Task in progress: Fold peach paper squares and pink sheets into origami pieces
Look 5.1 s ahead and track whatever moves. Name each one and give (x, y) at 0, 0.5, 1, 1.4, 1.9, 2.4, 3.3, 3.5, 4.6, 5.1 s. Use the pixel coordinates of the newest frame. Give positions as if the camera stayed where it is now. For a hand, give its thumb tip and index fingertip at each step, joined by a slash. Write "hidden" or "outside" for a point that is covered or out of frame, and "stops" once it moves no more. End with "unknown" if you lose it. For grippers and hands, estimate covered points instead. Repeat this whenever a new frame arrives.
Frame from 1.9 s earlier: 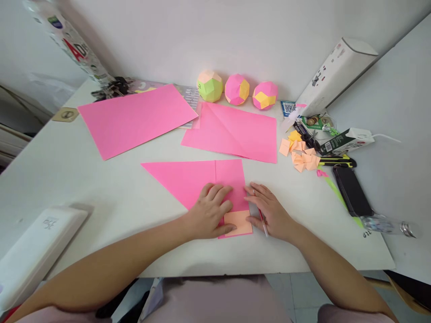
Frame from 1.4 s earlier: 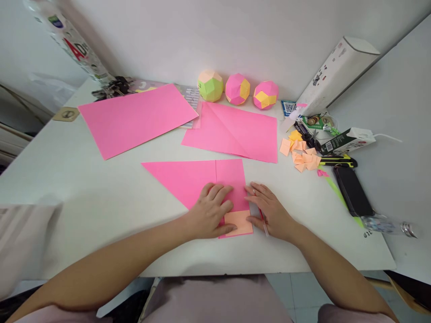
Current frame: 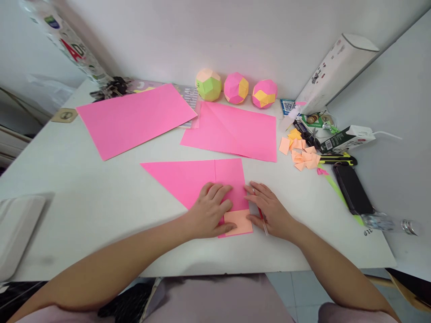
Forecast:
thin red pen refill: (263, 222) (263, 222) (263, 222) (263, 221) (263, 221) (263, 221) (263, 221) (263, 221) (248, 242) (248, 243)

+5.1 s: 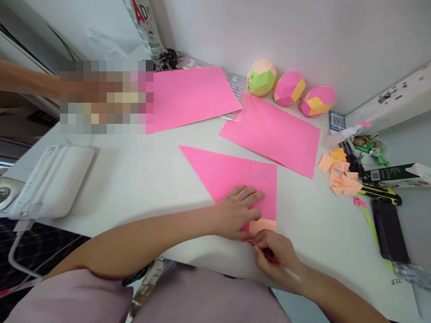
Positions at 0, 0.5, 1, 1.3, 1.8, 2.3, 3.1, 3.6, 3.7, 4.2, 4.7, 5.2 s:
peach paper square: (263, 227) (263, 227) (262, 226) (263, 227) (263, 227) (261, 231) (260, 235) stops
thin red pen refill: (277, 262) (276, 262) (276, 262) (276, 262) (276, 262) (296, 228) (283, 226) (285, 227) (286, 227) (283, 227) (285, 229) (281, 236)
left hand: (252, 235)/(254, 219) (252, 235)/(254, 218) (252, 236)/(254, 219) (252, 235)/(254, 219) (252, 236)/(254, 218) (251, 236)/(254, 219) (245, 174)/(243, 173) (246, 174)/(243, 169) stops
right hand: (259, 247)/(260, 256) (258, 247)/(260, 256) (259, 248)/(261, 257) (259, 248)/(261, 257) (259, 248)/(262, 257) (274, 219)/(278, 228) (266, 231)/(269, 219) (269, 228)/(271, 220) (270, 228)/(271, 220) (271, 229)/(271, 221) (267, 232)/(269, 220) (271, 231)/(268, 230)

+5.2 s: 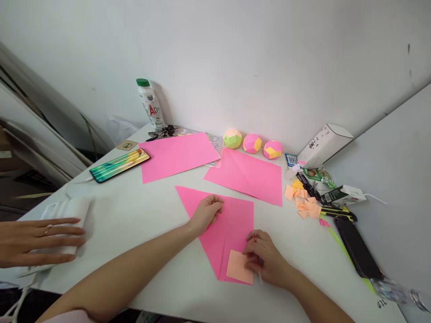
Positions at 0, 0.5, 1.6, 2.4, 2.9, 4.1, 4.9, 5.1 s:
large creased pink sheet: (224, 229) (224, 229) (224, 228) (223, 230) (231, 238) (227, 241) stops
peach paper square: (240, 267) (241, 268) (235, 257) (249, 251) (254, 247) stops
thin red pen refill: (259, 261) (258, 263) (250, 247) (265, 244) (269, 241) (268, 238) (268, 241) (267, 241)
left hand: (222, 206)/(221, 203) (223, 206)/(221, 204) (215, 204)/(215, 189) (213, 208)/(213, 196) (225, 223)/(223, 219) (224, 217)/(223, 214) (209, 196)/(209, 198) (169, 176)/(159, 172)
right hand: (250, 259)/(246, 257) (250, 260)/(247, 258) (234, 260)/(239, 258) (253, 249)/(259, 245) (256, 240)/(261, 241) (257, 234)/(259, 238) (257, 238)/(259, 240) (258, 239)/(260, 241)

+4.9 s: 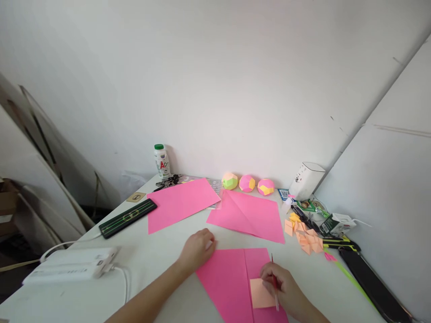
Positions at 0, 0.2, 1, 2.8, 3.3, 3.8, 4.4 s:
large creased pink sheet: (234, 282) (234, 281) (234, 281) (234, 281) (239, 287) (238, 261) (254, 291)
peach paper square: (262, 293) (262, 294) (261, 292) (260, 289) (262, 290) (257, 279) (278, 290)
thin red pen refill: (275, 284) (274, 284) (274, 282) (273, 281) (273, 278) (273, 270) (285, 271)
white power bank: (71, 266) (71, 266) hidden hidden (93, 260) stops
left hand: (212, 240)/(211, 242) (174, 223)/(163, 220) unknown
right hand: (264, 282)/(266, 284) (264, 283)/(266, 284) (264, 280)/(267, 284) (264, 279)/(265, 282) (264, 280)/(263, 278) (269, 286)/(264, 280) (279, 281)/(275, 275)

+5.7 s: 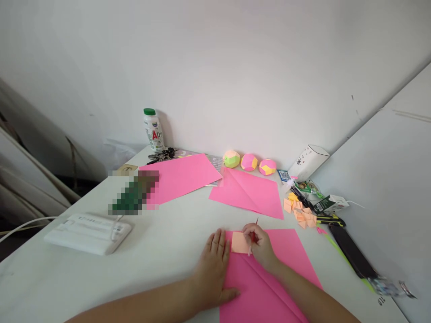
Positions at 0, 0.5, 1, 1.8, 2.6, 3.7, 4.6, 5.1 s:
large creased pink sheet: (267, 280) (274, 258) stops
peach paper square: (240, 242) (235, 241) (231, 237) (230, 241) stops
thin red pen refill: (253, 237) (244, 236) (246, 238) (244, 243) stops
left hand: (241, 292)/(230, 243) (240, 289)/(238, 251) (241, 292)/(235, 251) (232, 276)/(231, 251) (240, 287)/(232, 251) (239, 285)/(231, 249) (242, 282)/(232, 250) (222, 271)/(222, 257)
right hand: (247, 234)/(247, 237) (242, 234)/(237, 239) stops

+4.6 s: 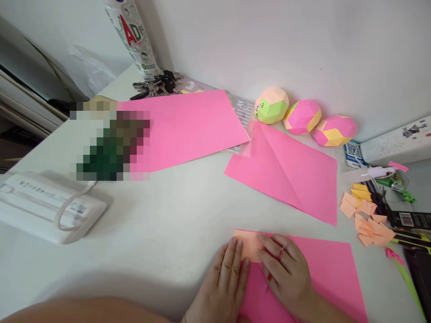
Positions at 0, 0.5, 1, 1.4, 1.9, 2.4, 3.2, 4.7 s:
thin red pen refill: (275, 266) (275, 266) (272, 266) (273, 267) (271, 272) (271, 273) (271, 275) (303, 255)
left hand: (259, 311)/(251, 258) (233, 281)/(235, 262) (223, 244)/(219, 260) (222, 247)/(215, 260) (219, 244)/(218, 261) (220, 244)/(218, 263) (223, 274)/(228, 265) (245, 269)/(261, 252)
right hand: (273, 256)/(257, 251) (276, 256)/(258, 254) (274, 253)/(258, 256) (274, 258)/(256, 257) (275, 263)/(253, 255) (274, 262)/(252, 254) (268, 263)/(253, 256) (280, 237)/(269, 243)

